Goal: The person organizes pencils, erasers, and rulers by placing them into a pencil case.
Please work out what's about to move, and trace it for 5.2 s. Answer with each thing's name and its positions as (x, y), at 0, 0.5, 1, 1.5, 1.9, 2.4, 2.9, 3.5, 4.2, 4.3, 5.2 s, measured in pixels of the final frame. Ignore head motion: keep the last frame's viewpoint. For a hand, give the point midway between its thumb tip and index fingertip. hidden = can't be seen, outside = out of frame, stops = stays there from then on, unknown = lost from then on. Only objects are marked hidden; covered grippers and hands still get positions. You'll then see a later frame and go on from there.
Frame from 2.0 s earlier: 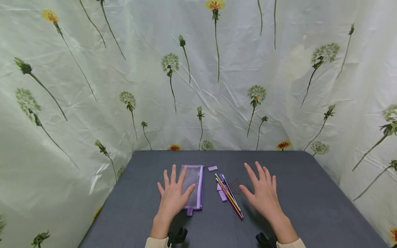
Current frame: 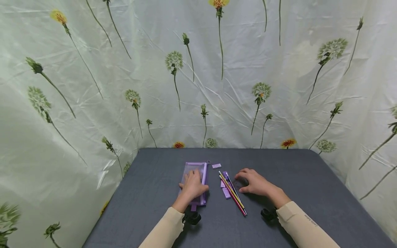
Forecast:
purple mesh pencil case: (195, 183) (195, 184) (192, 183) (192, 184) (196, 182) (198, 180) (196, 177) (199, 173) (196, 172) (196, 172) (200, 172)
clear triangle ruler: (238, 184) (238, 184) (238, 185) (244, 185) (248, 183) (242, 175) (238, 169) (229, 168) (215, 166) (212, 166) (205, 166)
left hand: (202, 184) (200, 180) (199, 178) (199, 184) (195, 179) (193, 176) (192, 170) (193, 165) (187, 166) stops
right hand: (236, 186) (237, 186) (238, 185) (242, 181) (245, 175) (244, 168) (241, 162) (232, 162) (219, 159) (216, 159) (209, 162)

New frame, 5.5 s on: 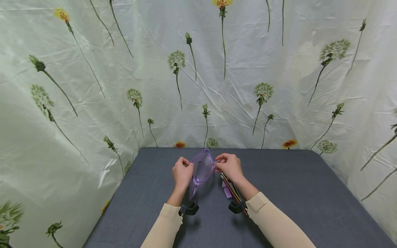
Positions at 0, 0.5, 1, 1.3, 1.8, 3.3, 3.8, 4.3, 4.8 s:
right hand: (213, 163) (210, 161) (206, 162) (205, 161) (207, 159) (228, 168) (231, 176) (232, 181) (231, 184)

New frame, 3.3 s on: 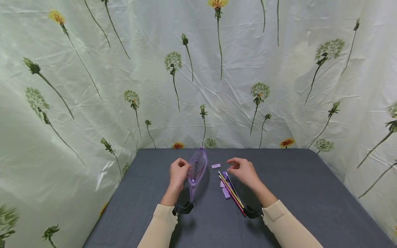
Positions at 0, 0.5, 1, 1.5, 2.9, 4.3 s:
right hand: (226, 168) (229, 176) (230, 181) (229, 184) (229, 184) (231, 174)

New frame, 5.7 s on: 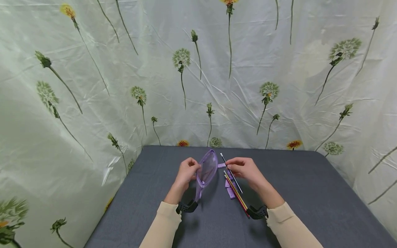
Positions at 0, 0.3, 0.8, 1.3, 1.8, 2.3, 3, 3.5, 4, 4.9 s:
dark blue pencil: (231, 173) (228, 172) (223, 171) (219, 170) (216, 170) (213, 173) (212, 172) (210, 171) (206, 172) (205, 171)
right hand: (225, 166) (222, 165) (217, 163) (214, 164) (212, 163) (209, 166) (207, 167) (206, 165) (211, 158) (217, 161)

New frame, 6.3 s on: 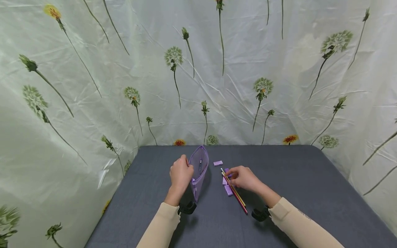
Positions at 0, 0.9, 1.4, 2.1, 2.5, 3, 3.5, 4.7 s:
yellow pencil: (233, 187) (234, 187) (236, 187) (234, 179) (230, 175) (223, 170) (217, 168) (208, 167)
right hand: (227, 181) (228, 185) (231, 185) (230, 177) (226, 171) (218, 165) (212, 163) (204, 163)

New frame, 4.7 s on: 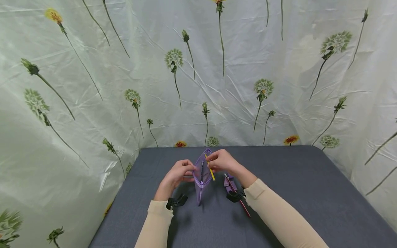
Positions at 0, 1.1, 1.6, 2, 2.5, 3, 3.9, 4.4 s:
yellow pencil: (210, 168) (208, 170) (201, 172) stops
right hand: (205, 164) (203, 165) (202, 164) (207, 160) (214, 162) (225, 174) (232, 190) (231, 195)

